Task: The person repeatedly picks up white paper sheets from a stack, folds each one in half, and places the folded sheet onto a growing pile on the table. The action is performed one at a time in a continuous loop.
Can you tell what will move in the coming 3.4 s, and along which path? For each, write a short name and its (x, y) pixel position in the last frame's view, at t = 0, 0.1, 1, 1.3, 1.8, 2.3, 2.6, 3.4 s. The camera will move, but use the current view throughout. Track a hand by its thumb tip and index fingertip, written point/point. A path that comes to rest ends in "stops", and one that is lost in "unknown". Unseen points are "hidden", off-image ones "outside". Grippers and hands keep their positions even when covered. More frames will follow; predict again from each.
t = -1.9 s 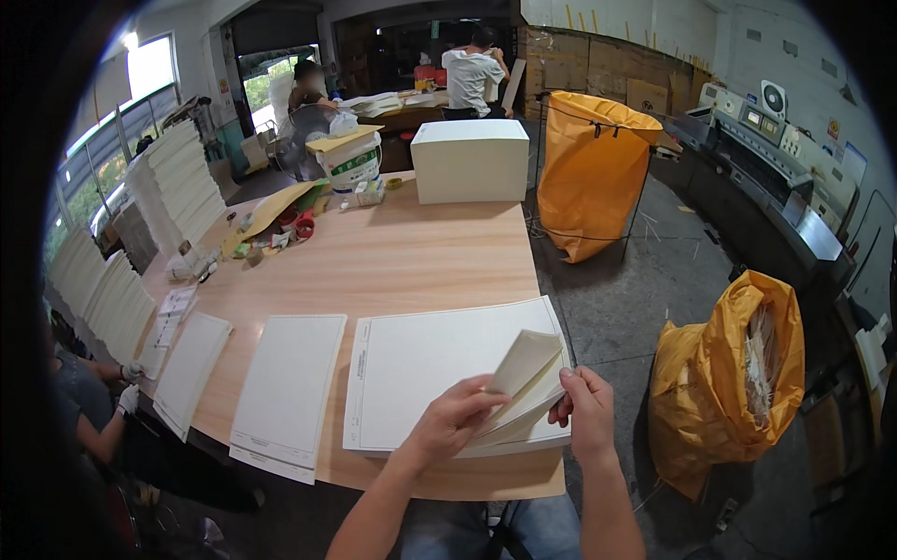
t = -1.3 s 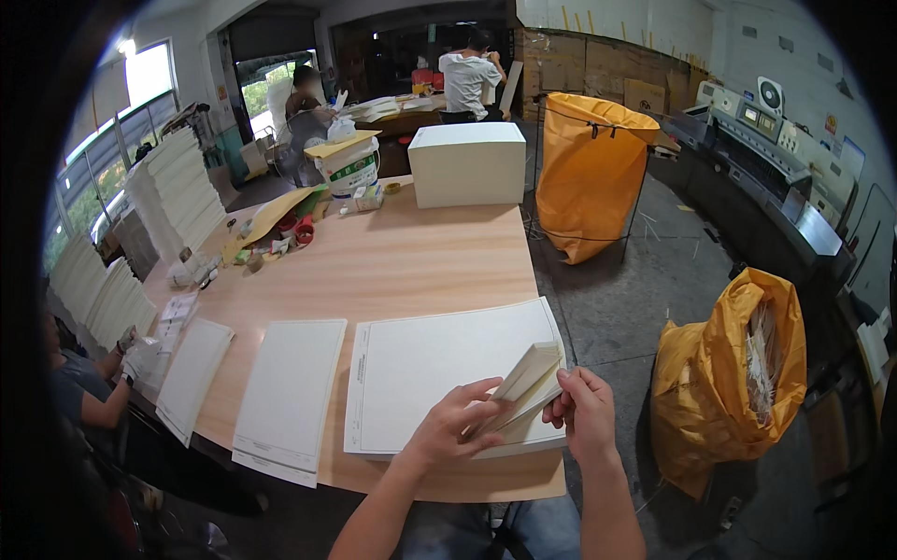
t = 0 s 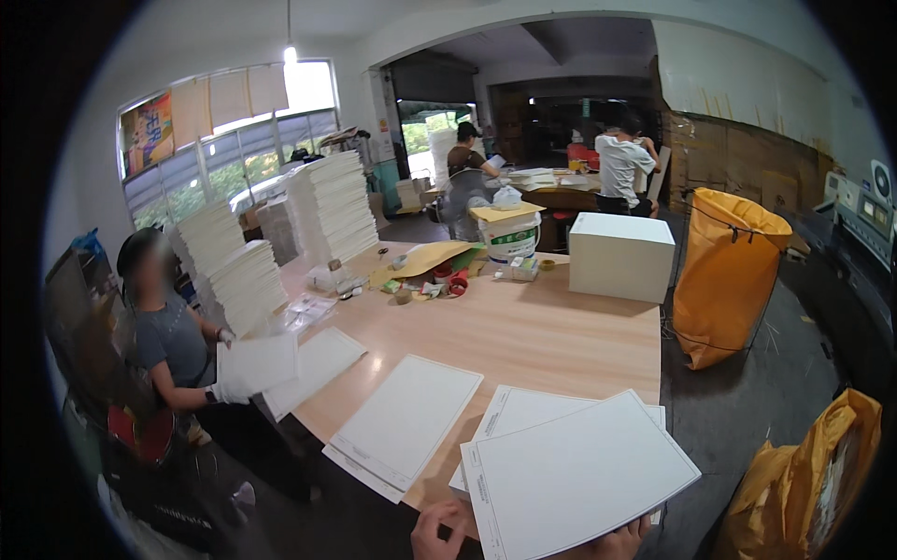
batch of white printed sheets: (575, 476) (574, 475) (404, 425) stops
left hand: (466, 520)/(464, 514) (462, 518)/(467, 515) (380, 470)/(385, 465) (379, 469)/(387, 465) (501, 489)/(506, 474) (586, 492)/(597, 483) (592, 504)/(601, 484) (586, 500)/(605, 477)
right hand: (581, 532)/(595, 516) (582, 532)/(596, 516) (597, 526)/(609, 502) (597, 527)/(609, 505) (671, 515)/(666, 519) (646, 495)/(656, 513) (655, 479)/(654, 502) (656, 467)/(649, 493)

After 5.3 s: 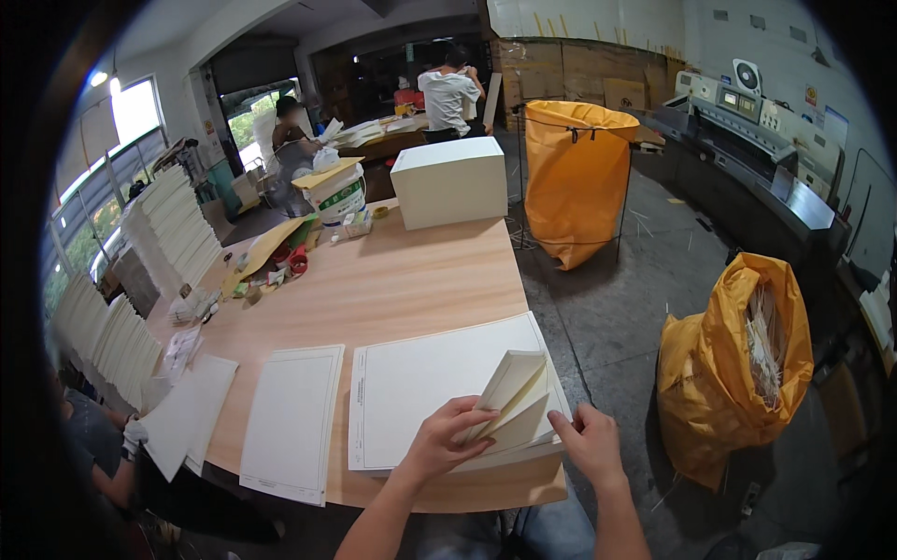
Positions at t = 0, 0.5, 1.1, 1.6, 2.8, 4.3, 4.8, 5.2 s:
batch of white printed sheets: (443, 384) (447, 380) (471, 404) (469, 422) (294, 417) stops
left hand: (494, 446)/(497, 412) (497, 453)/(504, 419) (380, 488)/(383, 479) (402, 488)/(413, 476) (291, 481)/(276, 469) (357, 436)/(353, 418) (351, 454)/(342, 433) (403, 437)/(391, 409)
right hand: (555, 414)/(574, 433) (505, 465)/(513, 446) (501, 470)/(508, 454) (507, 470)/(516, 443) (754, 398)/(757, 398) (624, 451)/(640, 439) (563, 418)/(568, 401) (562, 411)/(564, 393)

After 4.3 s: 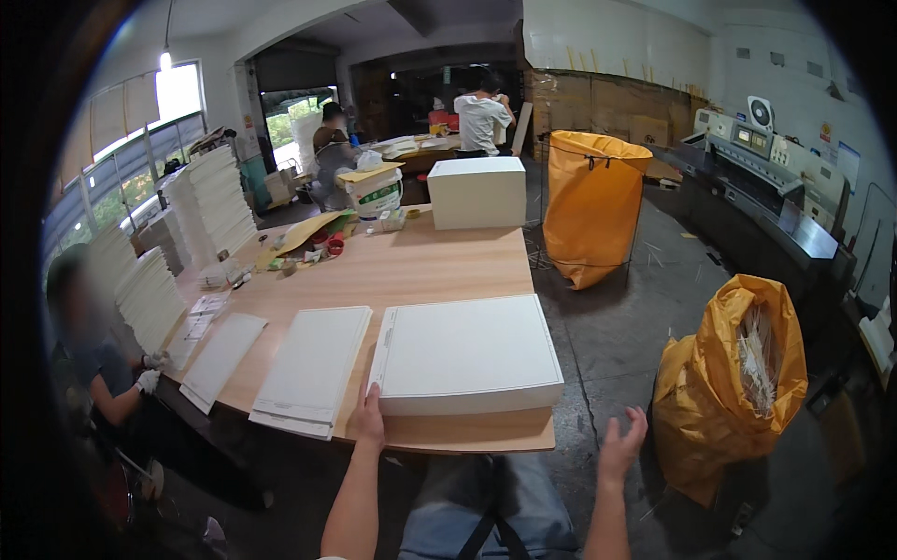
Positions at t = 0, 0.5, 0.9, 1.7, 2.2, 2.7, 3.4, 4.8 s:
batch of white printed sheets: (465, 346) (465, 346) (465, 346) (459, 336) (457, 330) (451, 331) (453, 329) (469, 347)
left hand: (371, 386)/(369, 375) (363, 399)/(357, 383) (417, 370)/(411, 345) (493, 373)/(495, 361) (496, 385)/(498, 353) (496, 379)/(502, 349) (496, 379)/(503, 346) (369, 409)/(370, 400)
right hand: (609, 419)/(624, 411) (554, 380)/(560, 370) (554, 373)/(558, 362) (541, 335)/(550, 356) (545, 326)/(548, 350) (543, 322)/(546, 345) (542, 322)/(545, 345) (495, 408)/(504, 398)

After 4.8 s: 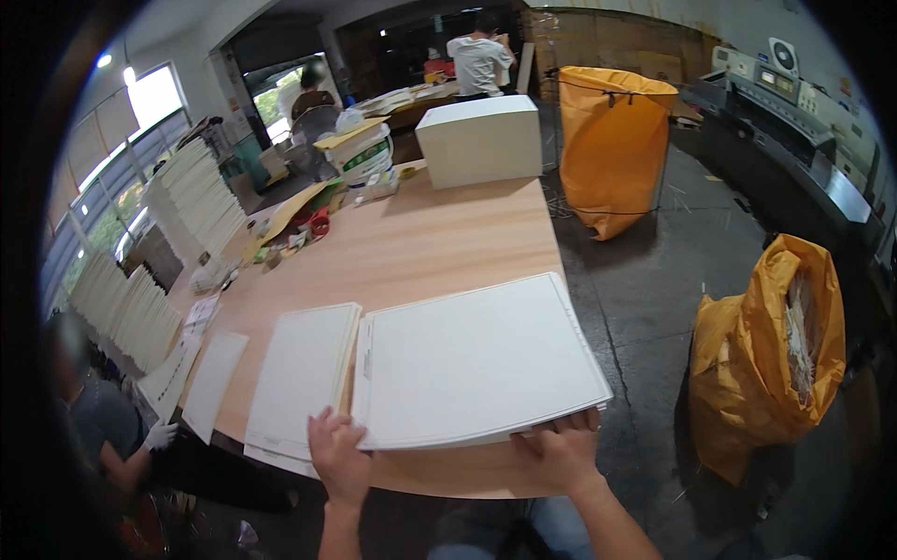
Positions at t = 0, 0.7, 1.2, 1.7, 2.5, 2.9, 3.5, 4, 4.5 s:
batch of white printed sheets: (479, 364) (400, 390) (286, 394) (295, 387) stops
left hand: (364, 445)/(362, 438) (356, 470)/(361, 450) (294, 451)/(299, 441) (311, 482)/(308, 472) (397, 441)/(358, 413) (389, 428)/(349, 407) (511, 404)/(515, 389) (517, 429)/(519, 384) (507, 407)/(518, 372)
right hand: (518, 436)/(529, 423) (532, 433)/(539, 402) (534, 433)/(536, 399) (599, 422)/(616, 388) (582, 418)/(599, 396) (584, 410)/(598, 397) (583, 370)/(602, 393) (591, 343)/(592, 378) (578, 340)/(582, 375)

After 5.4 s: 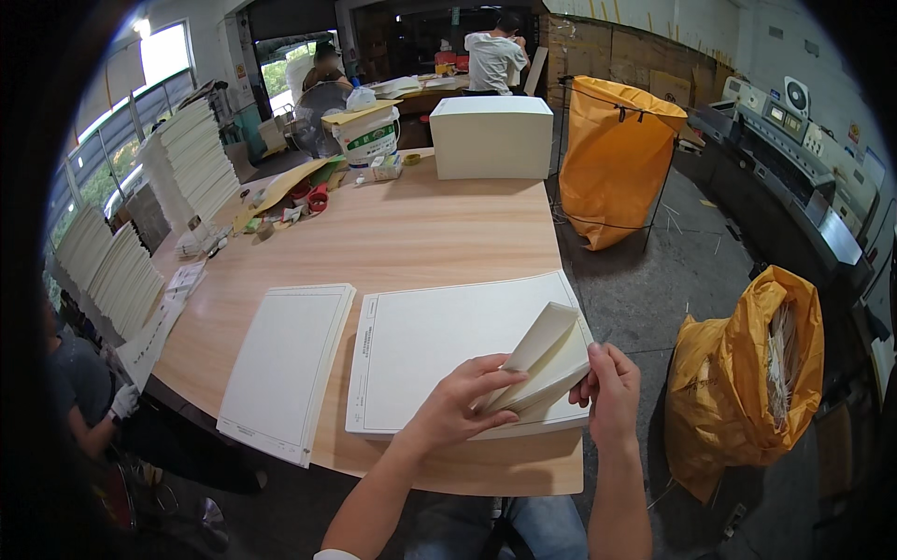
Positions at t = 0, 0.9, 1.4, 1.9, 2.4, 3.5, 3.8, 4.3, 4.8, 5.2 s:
batch of white printed sheets: (454, 346) (471, 349) (468, 345) (458, 346) (459, 341) (457, 345) (457, 344) (456, 346) (458, 345) (476, 347)
left hand: (516, 416)/(527, 375) (520, 424)/(539, 389) (517, 415)/(527, 382) (511, 397)/(542, 377) (525, 422)/(540, 380) (521, 408)/(535, 380) (520, 411)/(536, 388) (514, 402)/(537, 383) (522, 421)/(540, 389) (470, 418)/(489, 382)
right hand: (590, 344)/(591, 379) (524, 438)/(521, 412) (555, 421)/(561, 410) (571, 373)/(586, 393) (587, 354)/(591, 385) (581, 359)/(580, 387) (590, 354)/(583, 384) (587, 357)/(581, 386) (564, 410)/(570, 408) (511, 446)/(522, 423)

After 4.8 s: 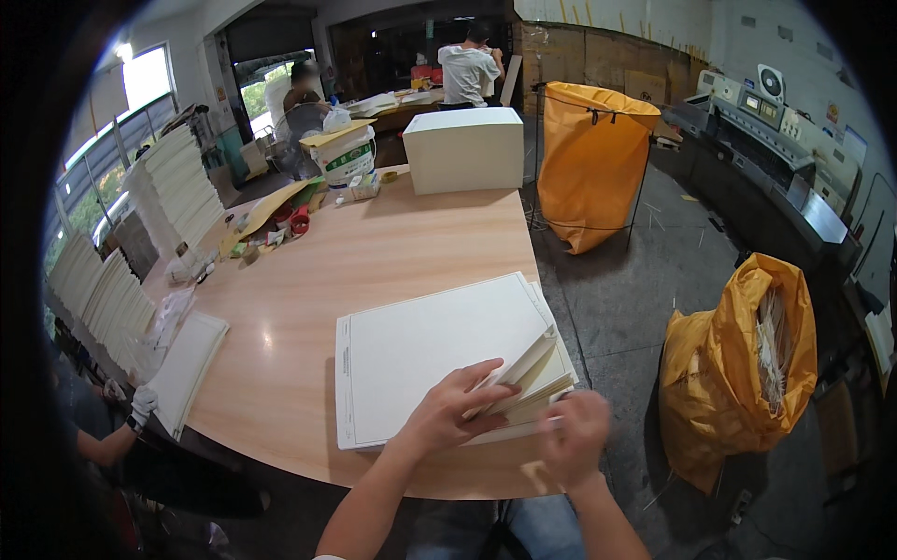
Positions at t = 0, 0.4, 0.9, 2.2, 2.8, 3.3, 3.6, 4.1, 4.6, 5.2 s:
batch of white printed sheets: (437, 353) (457, 354) (455, 382) (272, 398) stops
left hand: (505, 423)/(518, 391) (455, 424)/(470, 387) (386, 470)/(371, 457) (278, 459)/(285, 448) (354, 485)/(351, 476) (497, 398)/(500, 390) (497, 401)/(502, 391) (503, 426)/(506, 385) stops
right hand: (544, 409)/(550, 408) (496, 448)/(507, 425) (518, 442)/(519, 427) (513, 425)/(517, 411) (586, 407)/(585, 400) (581, 412)/(588, 416) (564, 371)/(578, 393) (564, 352)/(568, 383) (558, 352)/(562, 382) (560, 350)/(559, 382)

